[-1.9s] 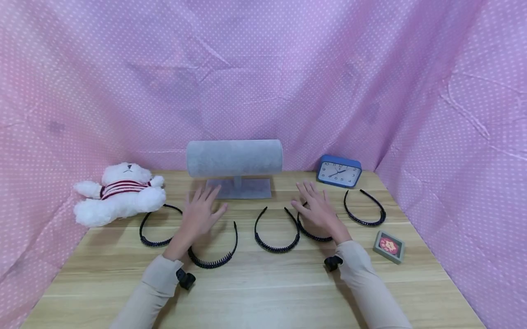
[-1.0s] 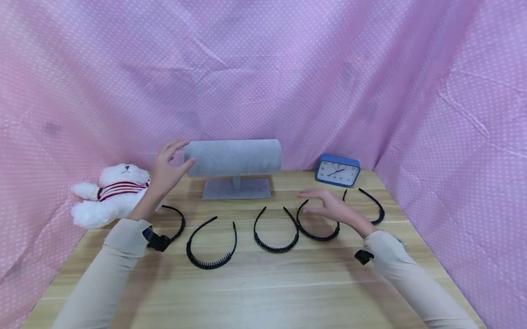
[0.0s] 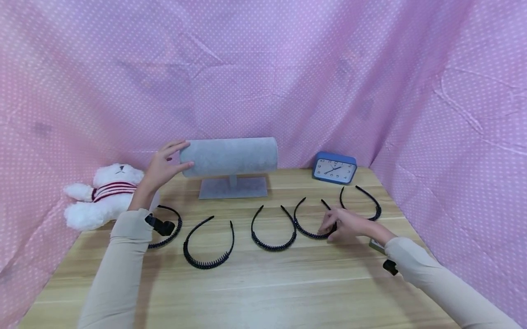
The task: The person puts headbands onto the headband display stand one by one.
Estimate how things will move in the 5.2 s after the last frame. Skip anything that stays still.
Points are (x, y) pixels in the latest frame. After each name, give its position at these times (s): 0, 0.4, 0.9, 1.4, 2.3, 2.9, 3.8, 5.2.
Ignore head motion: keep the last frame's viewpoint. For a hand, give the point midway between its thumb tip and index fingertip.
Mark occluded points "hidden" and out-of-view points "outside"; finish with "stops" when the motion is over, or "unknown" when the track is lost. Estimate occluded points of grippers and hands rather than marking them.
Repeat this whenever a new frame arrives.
black toothed headband: (315, 236) (316, 235) (313, 220) (310, 195) (307, 154) (297, 145) (287, 148) (273, 151)
right hand: (323, 238) (324, 238) (321, 225) (319, 202) (313, 162) (299, 147) (285, 142) (274, 143)

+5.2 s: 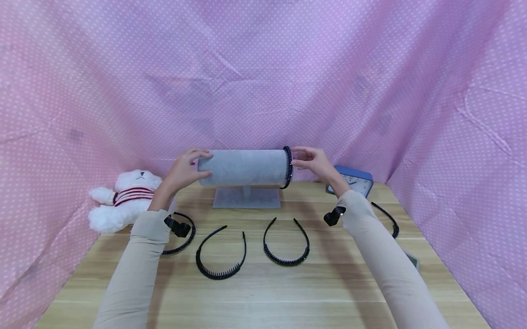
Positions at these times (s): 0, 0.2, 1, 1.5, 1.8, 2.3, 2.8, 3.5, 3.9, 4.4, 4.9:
black toothed headband: (289, 163) (289, 162) (278, 163) (271, 163) (266, 163) (259, 163) (251, 164) (240, 164) (233, 164) (227, 164) (221, 164)
right hand: (290, 155) (289, 153) (275, 156) (267, 156) (262, 157) (255, 156) (247, 153) (234, 156) (228, 158) (221, 160) (216, 161)

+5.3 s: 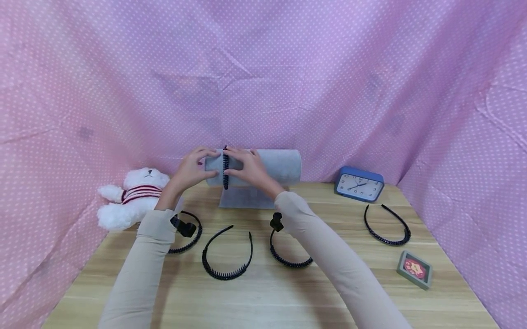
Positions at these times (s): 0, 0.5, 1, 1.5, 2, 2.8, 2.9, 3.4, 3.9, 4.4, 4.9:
black toothed headband: (293, 264) (293, 264) (293, 264) (293, 264) (295, 264) (293, 258) (293, 255) (294, 243) (296, 229) (305, 209) (313, 198)
right hand: (221, 161) (229, 166) (263, 205) (293, 249) (303, 263) (303, 260) (303, 258) (301, 245) (301, 231) (311, 210) (320, 200)

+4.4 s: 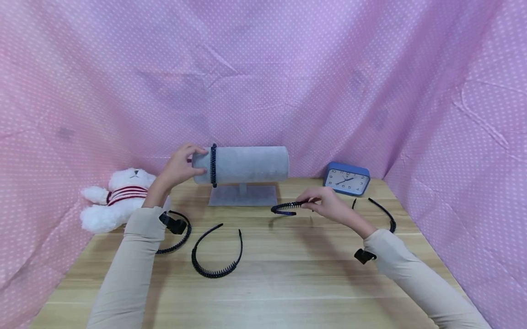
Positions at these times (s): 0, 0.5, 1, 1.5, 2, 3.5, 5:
black toothed headband: (291, 205) (300, 193) (306, 187) (312, 171) (312, 160) (294, 151) (285, 161)
right hand: (298, 205) (307, 195) (313, 189) (321, 176) (321, 167) (292, 150) (287, 155)

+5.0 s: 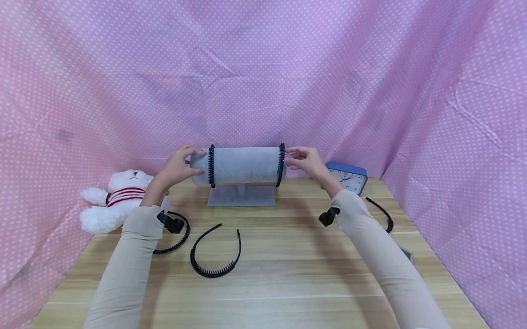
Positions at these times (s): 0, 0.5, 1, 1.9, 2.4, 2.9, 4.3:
black toothed headband: (282, 161) (281, 160) (275, 160) (263, 161) (257, 161) (253, 161) (235, 162)
right hand: (284, 155) (281, 147) (272, 150) (258, 155) (252, 156) (248, 155) (230, 154)

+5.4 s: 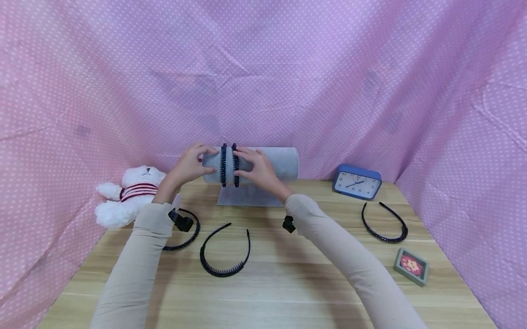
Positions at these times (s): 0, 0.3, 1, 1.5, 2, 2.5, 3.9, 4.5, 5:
black toothed headband: (223, 273) (223, 273) (223, 273) (223, 273) (223, 273) (223, 273) (224, 262) (232, 247) (239, 221)
right hand: (231, 162) (229, 163) (229, 165) (230, 175) (239, 220) (238, 253) (231, 264) (238, 250) (247, 229)

